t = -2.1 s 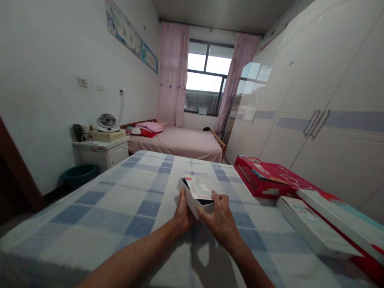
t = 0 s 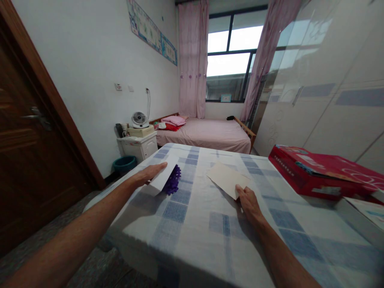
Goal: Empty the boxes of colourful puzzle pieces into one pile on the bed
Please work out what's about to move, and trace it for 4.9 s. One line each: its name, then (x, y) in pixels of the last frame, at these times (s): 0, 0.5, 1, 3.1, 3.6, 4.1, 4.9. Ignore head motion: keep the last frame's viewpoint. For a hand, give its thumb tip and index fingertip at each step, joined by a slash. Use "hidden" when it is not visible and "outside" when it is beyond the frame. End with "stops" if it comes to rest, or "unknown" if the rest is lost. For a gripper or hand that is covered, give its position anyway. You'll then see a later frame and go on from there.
small white box base: hidden (160, 162) (141, 150) (184, 156) stops
small white lid with red logo: (227, 179) (226, 180) hidden (186, 149) stops
long white box base: (362, 222) (362, 222) (362, 222) (362, 222) (362, 222) outside outside
long white lid: (368, 211) (368, 211) (368, 211) hidden hidden outside outside

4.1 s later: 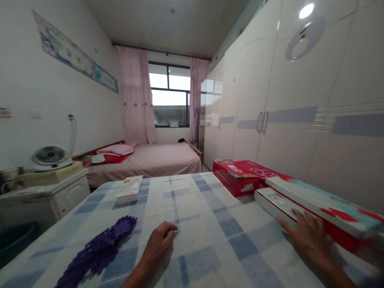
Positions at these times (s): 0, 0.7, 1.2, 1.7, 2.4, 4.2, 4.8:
long white box base: (277, 214) (280, 210) (222, 222) (155, 222) (148, 218) (91, 199) (145, 214)
long white lid: (282, 202) (282, 202) (229, 210) (163, 208) (192, 196) (179, 204) (164, 208)
orange puzzle pieces: hidden hidden hidden hidden (126, 223) (127, 245) (108, 258)
left hand: (172, 231)/(177, 231) (174, 231)/(177, 231) (172, 234)/(179, 232) (150, 210)/(170, 203) (130, 208)/(149, 204) (88, 186)/(95, 188) (132, 203)/(152, 197)
right hand: (283, 217)/(293, 211) (284, 215)/(299, 210) (242, 227)/(243, 215) (172, 220)/(183, 204) (202, 203)/(202, 208) (191, 211)/(191, 219) (180, 218)/(176, 210)

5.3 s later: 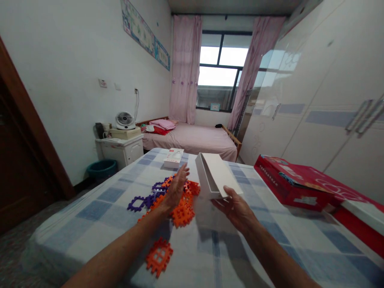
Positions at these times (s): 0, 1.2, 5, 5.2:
long white box base: (210, 178) (194, 164) stops
long white lid: (221, 173) (194, 156) stops
orange puzzle pieces: (179, 206) (173, 200) (162, 210) (162, 210)
red box base with white interior: (362, 230) (362, 230) (277, 257) (237, 237)
teal puzzle pieces: hidden hidden (269, 239) (243, 223)
left hand: (183, 171)/(188, 166) (173, 264)/(192, 232) (258, 266)/(252, 234) (235, 273)/(233, 229)
right hand: (222, 188)/(222, 185) (197, 182)/(196, 179) (341, 286)/outside (248, 233)/(270, 254)

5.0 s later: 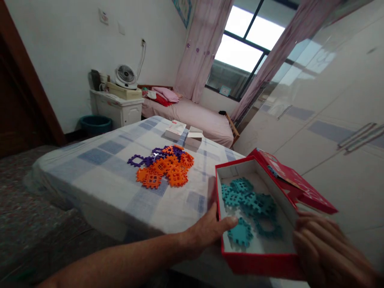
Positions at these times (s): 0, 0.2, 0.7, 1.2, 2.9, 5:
red box base with white interior: (257, 216) (232, 198) (210, 181) (201, 170) (233, 186) (227, 154)
teal puzzle pieces: (247, 208) (231, 194) (204, 176) (189, 164) (180, 174) (180, 174)
left hand: (238, 220)/(236, 202) (217, 223)/(221, 196) (202, 200)/(207, 181) (196, 179)/(204, 175) (217, 198)/(223, 194) (212, 192)/(217, 191)
right hand: (295, 239)/(299, 252) (243, 196)/(255, 211) (224, 176)/(212, 155) (204, 168)/(191, 151) (255, 219)/(251, 204) unknown

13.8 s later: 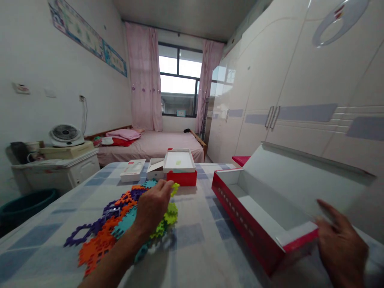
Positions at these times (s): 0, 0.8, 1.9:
large red shoebox with hinged lid: (273, 212) (218, 170) (218, 169)
lime green puzzle frame piece: (173, 189) (134, 206) (134, 206)
left hand: (170, 191)/(173, 186) (116, 206)/(117, 200) (206, 222)/(211, 223)
right hand: (312, 211)/(315, 196) (225, 180)/(232, 172) (236, 185)/(236, 179)

